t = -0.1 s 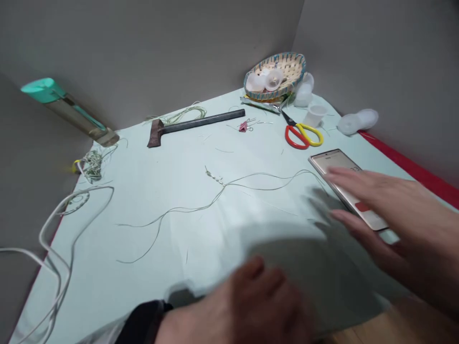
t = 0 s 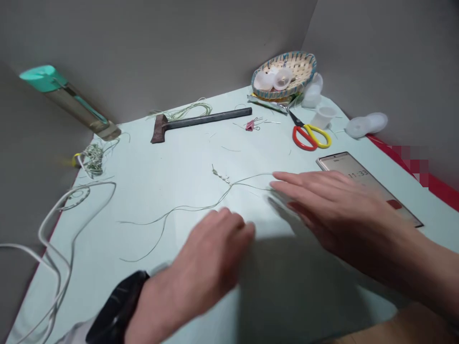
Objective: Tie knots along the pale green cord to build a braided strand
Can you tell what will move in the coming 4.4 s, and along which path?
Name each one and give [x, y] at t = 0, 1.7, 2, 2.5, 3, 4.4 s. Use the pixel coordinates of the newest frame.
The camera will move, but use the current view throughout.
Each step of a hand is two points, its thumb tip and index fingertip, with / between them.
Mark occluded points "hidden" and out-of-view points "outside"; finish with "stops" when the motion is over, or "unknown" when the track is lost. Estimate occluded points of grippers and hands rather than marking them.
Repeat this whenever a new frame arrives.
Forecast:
pale green braided cord: [232, 185] [223, 188] stops
left hand: [241, 236]/[245, 251] [221, 191]/[221, 193] [222, 192]/[225, 200] [222, 190]/[222, 199] [219, 194]/[222, 205] [224, 185]/[222, 199]

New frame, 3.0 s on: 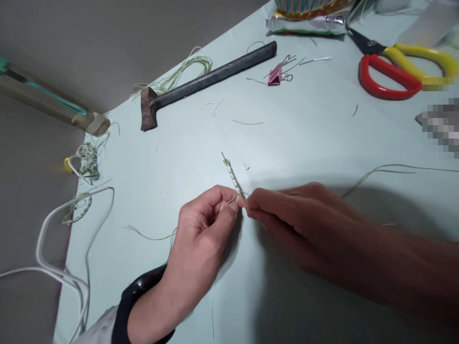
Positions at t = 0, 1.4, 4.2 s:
left hand: [237, 199]/[244, 216] [244, 187]/[243, 207] [246, 190]/[246, 196]
right hand: [263, 216]/[282, 233] [259, 195]/[265, 210] [274, 214]/[260, 217]

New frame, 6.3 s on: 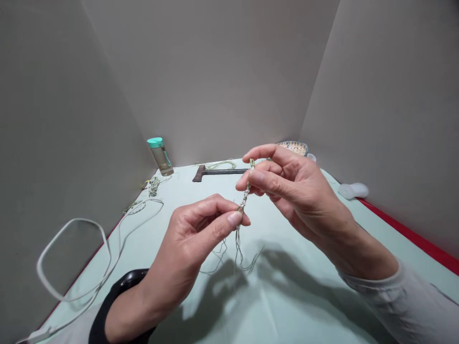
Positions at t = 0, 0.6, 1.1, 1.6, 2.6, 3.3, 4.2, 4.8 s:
pale green braided cord: [242, 206] [247, 193] [229, 223] [229, 241] [249, 260] [251, 263] [248, 259] [247, 255]
left hand: [242, 211]/[247, 229] [233, 205]/[236, 203] [228, 221]/[234, 235] [235, 239]/[237, 252] [250, 258]/[253, 275] [252, 261]/[252, 278] [249, 255]/[252, 273] [248, 254]/[252, 268]
right hand: [247, 170]/[248, 161] [250, 165]/[261, 163] [237, 227]/[226, 236] [246, 281]/[229, 288] [274, 267]/[297, 275] [263, 236]/[264, 243] [254, 258]/[256, 268] [254, 251]/[257, 263]

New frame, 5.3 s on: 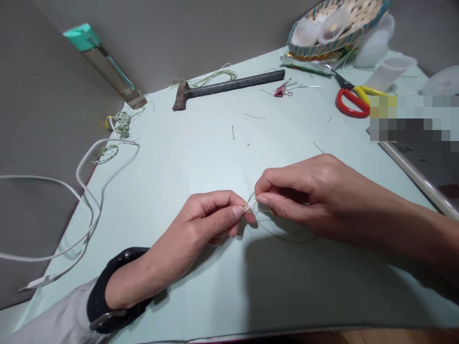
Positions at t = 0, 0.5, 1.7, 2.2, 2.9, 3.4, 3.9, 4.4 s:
left hand: [250, 206]/[255, 225] [248, 203]/[251, 209] [250, 205]/[247, 216] [250, 203]/[247, 215] [250, 205]/[238, 222] [247, 206]/[233, 221] [242, 204]/[230, 216] [245, 207]/[234, 220]
right hand: [263, 197]/[267, 212] [262, 198]/[266, 215] [255, 205]/[264, 216] [261, 202]/[274, 217] [264, 199]/[275, 211] [284, 176]/[275, 177] [257, 212]/[260, 219] [270, 202]/[263, 201]

